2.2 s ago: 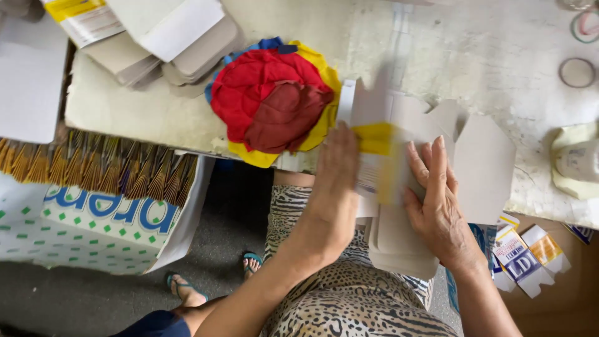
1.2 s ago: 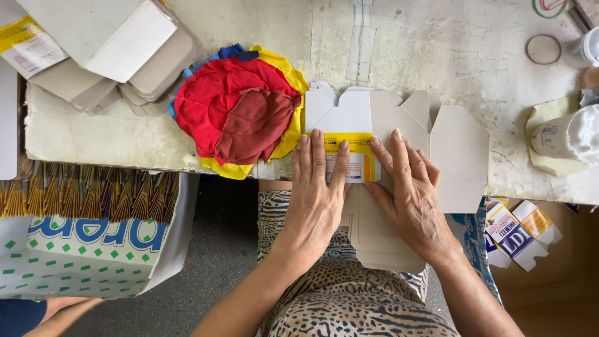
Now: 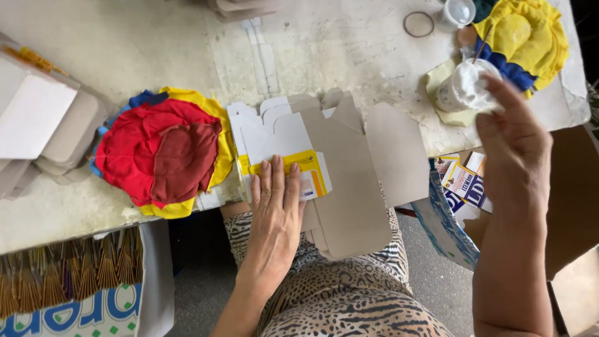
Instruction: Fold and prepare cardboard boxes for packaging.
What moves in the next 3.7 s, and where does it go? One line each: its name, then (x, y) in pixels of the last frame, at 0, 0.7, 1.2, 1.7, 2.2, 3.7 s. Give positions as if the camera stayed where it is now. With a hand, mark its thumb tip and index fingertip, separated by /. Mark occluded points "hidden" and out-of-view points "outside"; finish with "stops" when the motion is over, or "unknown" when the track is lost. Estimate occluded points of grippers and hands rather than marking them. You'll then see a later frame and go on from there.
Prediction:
white and yellow cardboard box blank: (337, 168) (330, 172) (327, 171) (328, 170) (330, 171) (307, 173)
left hand: (303, 202)/(291, 166) (300, 201)/(287, 165) (301, 202)/(286, 166) (301, 202)/(287, 167) (302, 203)/(288, 166) (292, 196)/(279, 161)
right hand: (485, 119)/(484, 85) (344, 175)/(321, 170) (353, 174)/(319, 166) (358, 188)/(323, 182) (353, 169)/(311, 155) (337, 172)/(349, 115)

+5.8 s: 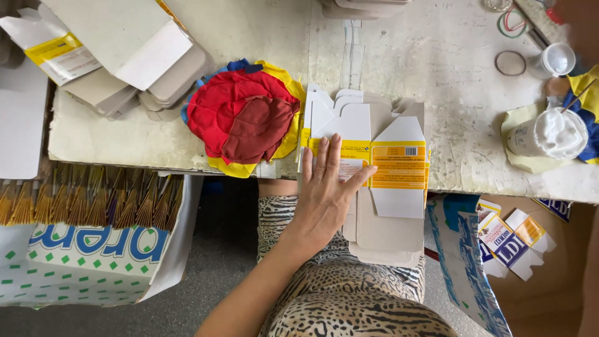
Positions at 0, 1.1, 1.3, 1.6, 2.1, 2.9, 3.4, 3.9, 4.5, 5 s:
white and yellow cardboard box blank: (370, 168) hidden hidden hidden hidden (356, 103) stops
white and yellow cardboard box blank: hidden (369, 160) (384, 163) (387, 167) (387, 170) (394, 181) stops
left hand: (349, 185)/(370, 163) (318, 210)/(312, 169) (332, 185)/(333, 136) (336, 185)/(343, 151) (340, 189)/(347, 155) (346, 200)/(357, 167) (353, 198)/(356, 167) stops
right hand: (495, 210)/(509, 138) (377, 182)/(390, 140) (389, 177)/(409, 133) (373, 190)/(410, 133) (388, 189)/(415, 134) (415, 178)/(417, 150) (395, 179)/(387, 163) (416, 206)/(388, 189) (418, 196)/(383, 167) (418, 194)/(383, 166)

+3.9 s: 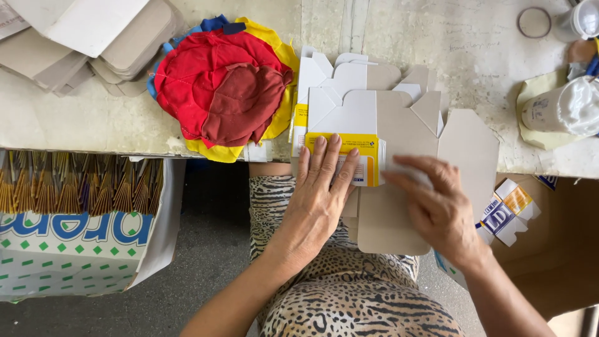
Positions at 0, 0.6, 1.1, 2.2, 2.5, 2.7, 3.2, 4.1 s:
red and yellow cloth pad: (223, 88) (223, 88) (223, 88) (223, 88) (223, 88) (223, 88) (223, 88) (314, 150)
white and yellow cardboard box blank: (393, 165) (392, 164) (393, 166) (371, 151) (372, 150) (370, 149) (372, 150) (386, 153)
left hand: (347, 186)/(353, 150) (350, 186)/(352, 151) (351, 186)/(354, 151) (347, 170)/(348, 132) (344, 171)/(348, 133) (346, 172)/(349, 134) (349, 175)/(350, 135) (363, 169)/(364, 136)
right hand: (418, 193)/(388, 176) (421, 182)/(383, 150) (421, 180)/(384, 149) (394, 156)/(438, 98) (392, 156)/(419, 107) (390, 156)/(419, 105) (388, 156)/(412, 111) (391, 162)/(415, 113)

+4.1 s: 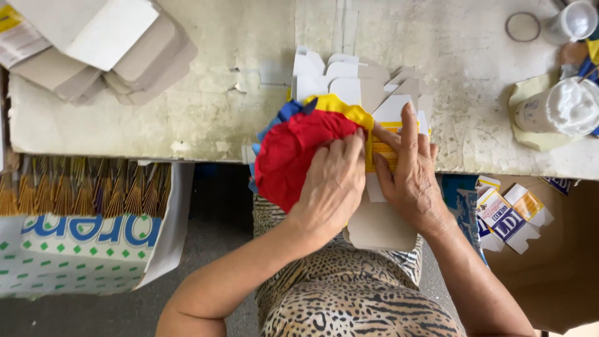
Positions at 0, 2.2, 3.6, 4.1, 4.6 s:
red and yellow cloth pad: (307, 152) (220, 80) stops
white and yellow cardboard box blank: (376, 154) (369, 147) (363, 158) stops
left hand: (354, 168)/(355, 137) (364, 180)/(365, 156) (363, 177)/(370, 155) (363, 177)/(370, 155) (363, 184)/(369, 155)
right hand: (382, 162)/(400, 114) (423, 230)/(427, 219) outside unknown

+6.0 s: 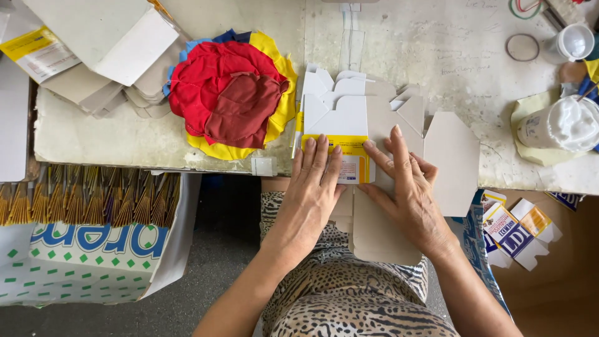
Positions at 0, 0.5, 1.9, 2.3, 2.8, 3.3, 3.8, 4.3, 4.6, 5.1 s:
white and yellow cardboard box blank: (384, 167) (380, 168) (393, 179) (385, 176) (384, 175) (384, 176) (386, 177) (385, 177) (385, 176) (377, 174)
left hand: (342, 185)/(335, 146) (339, 185)/(341, 153) (348, 197)/(342, 160) (343, 194)/(339, 158) (344, 196)/(337, 158) (346, 196)/(338, 158) (346, 196)/(338, 158) (345, 196)/(339, 158) (346, 194)/(338, 158) (344, 187)/(335, 152)
right hand: (363, 188)/(399, 128) (376, 188)/(410, 130) (590, 159)/(585, 127) (395, 175)/(386, 155) (397, 175)/(380, 164) (396, 169)/(375, 157) (401, 175)/(378, 156) (402, 198)/(375, 178) (446, 206)/(443, 195) (441, 194)/(493, 131)

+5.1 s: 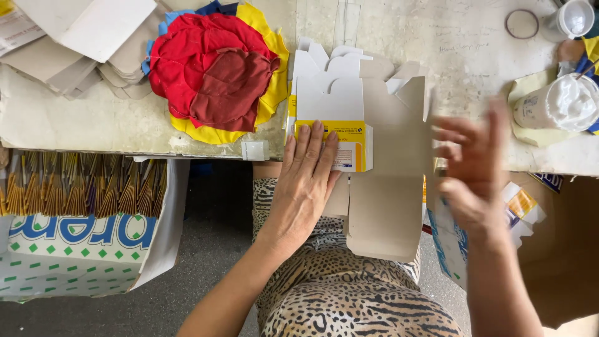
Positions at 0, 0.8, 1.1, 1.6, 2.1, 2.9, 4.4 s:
red and yellow cloth pad: (217, 72) (217, 72) (217, 72) (217, 72) (217, 72) (305, 173) (217, 57)
white and yellow cardboard box blank: (374, 157) (364, 150) (365, 149) (366, 149) (365, 150) (372, 145) (356, 143)
left hand: (339, 171)/(331, 134) (339, 172)/(333, 129) (340, 172)/(334, 131) (364, 173)/(351, 120) (286, 106)/(291, 66) (341, 200)/(347, 175) (360, 161)/(359, 132)
right hand: (440, 178)/(498, 112) (381, 159)/(397, 116) (380, 158)/(395, 119) (382, 156)/(390, 117) (383, 157)/(397, 116) (382, 157)/(407, 113) (489, 225)/(511, 145)

